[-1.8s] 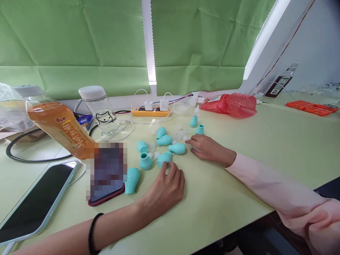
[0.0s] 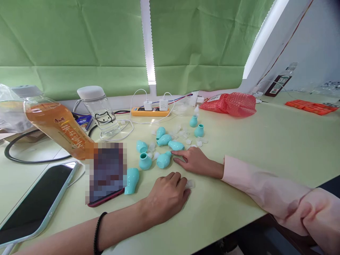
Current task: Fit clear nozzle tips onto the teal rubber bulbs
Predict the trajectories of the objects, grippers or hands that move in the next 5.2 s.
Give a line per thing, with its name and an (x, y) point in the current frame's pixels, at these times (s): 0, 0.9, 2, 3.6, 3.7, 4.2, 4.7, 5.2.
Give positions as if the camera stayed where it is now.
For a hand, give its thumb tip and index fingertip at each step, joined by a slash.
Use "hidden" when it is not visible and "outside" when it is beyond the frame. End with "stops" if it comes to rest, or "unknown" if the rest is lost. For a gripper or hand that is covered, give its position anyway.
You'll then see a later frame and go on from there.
teal rubber bulb: (176, 146) (176, 146) (176, 146) (192, 157) (193, 159) (197, 168) (198, 172) (197, 176)
clear plastic nozzle connector: (190, 184) (184, 180) (184, 180) hidden hidden (183, 163) (183, 167) (183, 172)
left hand: (188, 189)/(183, 189) (186, 184)/(183, 183) (186, 183)/(183, 183) (180, 180)/(189, 183) (183, 172)/(194, 174) (188, 168)/(187, 158) (185, 165)/(185, 164) (187, 174)/(189, 171)
right hand: (175, 158)/(171, 153) (191, 180)/(185, 177) (190, 183)/(189, 181) (195, 165)/(187, 157) (195, 169)/(188, 162) (187, 176)/(188, 172) (191, 178)/(196, 178) (191, 185)/(188, 183)

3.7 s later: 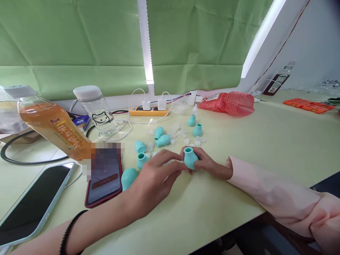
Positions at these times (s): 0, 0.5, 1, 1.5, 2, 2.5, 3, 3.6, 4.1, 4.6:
teal rubber bulb: (190, 159) (194, 168) (194, 173) (194, 177) (198, 184) (177, 177) (172, 177) (171, 177) stops
clear plastic nozzle connector: hidden (181, 164) (180, 167) (181, 172) (183, 178) (175, 160) (182, 171) (181, 170) stops
clear nozzle tip: hidden hidden hidden hidden hidden hidden (191, 149) (191, 158) (190, 166) (187, 165)
left hand: (180, 172)/(191, 174) (185, 168)/(184, 158) (182, 165)/(182, 163) (185, 174)/(187, 171) (190, 181)/(194, 177) (182, 168)/(181, 162) (188, 172)/(186, 185) (187, 172)/(185, 180) (185, 173)/(182, 188) (185, 174)/(188, 177)
right hand: (193, 169)/(186, 161) (185, 176)/(186, 172) (188, 178)/(194, 177) (189, 185)/(186, 183) (205, 205)/(197, 195) (191, 160)/(182, 145) (196, 151)/(189, 149) (195, 163)/(187, 157) (194, 169)/(195, 166) (190, 169)/(193, 168)

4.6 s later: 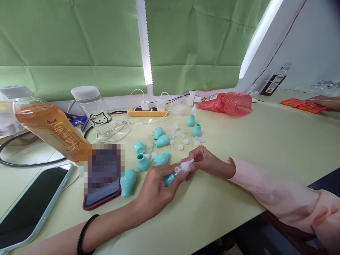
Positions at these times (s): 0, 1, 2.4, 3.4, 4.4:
teal rubber bulb: (169, 180) (208, 130) stops
clear plastic nozzle connector: (178, 170) (212, 122) stops
clear nozzle tip: (187, 166) (214, 117) stops
left hand: (184, 175)/(188, 177) (187, 195)/(196, 186) (185, 198)/(195, 194) stops
right hand: (189, 170)/(192, 169) (215, 114)/(216, 113) (178, 149)/(171, 143) (180, 148)/(177, 150) (154, 147)/(149, 149)

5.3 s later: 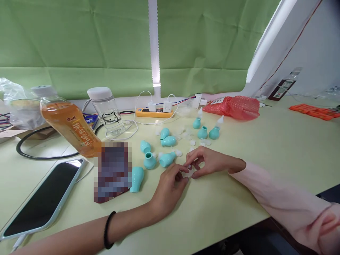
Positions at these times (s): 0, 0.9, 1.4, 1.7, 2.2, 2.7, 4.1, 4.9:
teal rubber bulb: (167, 159) (167, 159) (167, 159) (167, 159) (167, 159) (167, 159) (167, 160) (189, 161)
clear plastic nozzle connector: (188, 172) (187, 174) (186, 173) (186, 174) (185, 175) (189, 173) (187, 184) (185, 175)
left hand: (187, 179)/(190, 175) (184, 179)/(185, 166) (185, 178)/(185, 167) (185, 178)/(186, 167) (184, 178)/(186, 168) (185, 175)/(187, 166) (187, 190)/(189, 184) (190, 179)/(187, 173)
right hand: (193, 177)/(184, 172) (193, 173)/(183, 172) (193, 176)/(182, 170) (193, 177)/(182, 169) (192, 180)/(183, 172) (192, 179)/(188, 165) (175, 165)/(167, 151) (194, 169)/(188, 157)

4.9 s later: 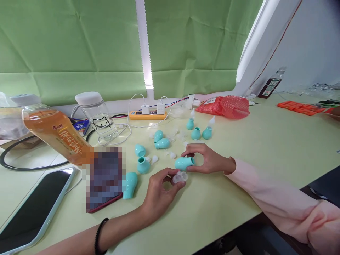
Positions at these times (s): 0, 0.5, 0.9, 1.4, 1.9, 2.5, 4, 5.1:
teal rubber bulb: (184, 163) (187, 170) (192, 163) (194, 164) (195, 165) (196, 170) (169, 177) (168, 177)
clear plastic nozzle connector: (180, 178) (178, 167) (173, 161) (174, 162) (176, 164) (177, 167) (177, 167) (176, 171)
clear nozzle tip: hidden hidden hidden hidden hidden hidden (204, 141) (185, 159)
left hand: (184, 181)/(182, 175) (180, 172)/(180, 162) (178, 164)/(179, 154) (175, 167)/(178, 157) (180, 167)/(175, 160) (181, 170)/(174, 166) (181, 169)/(182, 176) (182, 173)/(179, 170)
right hand: (188, 171)/(182, 159) (188, 179)/(184, 167) (189, 170)/(186, 163) (188, 171)/(188, 165) (185, 172)/(188, 166) (188, 174)/(189, 169) (203, 144)/(202, 140) (187, 161)/(179, 153)

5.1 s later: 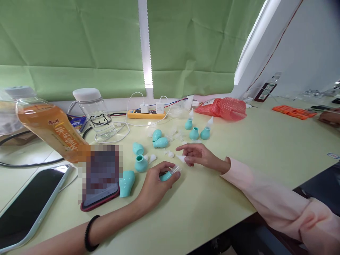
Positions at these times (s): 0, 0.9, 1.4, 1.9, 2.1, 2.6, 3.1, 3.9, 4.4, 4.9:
teal rubber bulb: (166, 176) (167, 180) (168, 183) (172, 184) (174, 184) (178, 166) (181, 120) (181, 124) stops
teal rubber bulb: (161, 142) (161, 142) (161, 142) (161, 142) (161, 142) (161, 142) (161, 142) (160, 144) (172, 169) (165, 183)
clear plastic nozzle connector: (174, 170) (177, 175) (179, 177) (182, 179) (185, 173) (188, 150) (185, 134) (182, 116) stops
clear nozzle tip: (183, 159) (183, 172) (186, 173) (188, 176) (191, 168) (193, 145) (188, 129) (183, 112) stops
left hand: (180, 172)/(177, 169) (181, 178)/(182, 173) (180, 180)/(183, 172) (182, 185)/(186, 174) (184, 183)/(189, 166) (191, 193)/(191, 160) (199, 240)/(211, 223) (196, 229)/(202, 218) (176, 203)/(173, 196) (167, 185)/(164, 170)
right hand: (185, 160)/(178, 153) (190, 175)/(182, 172) (189, 176)/(183, 174) (192, 181)/(185, 176) (193, 175)/(186, 166) (191, 139)/(191, 147) (179, 107)/(184, 109) (165, 150)/(158, 142) (178, 182)/(172, 165) (175, 161)/(170, 150)

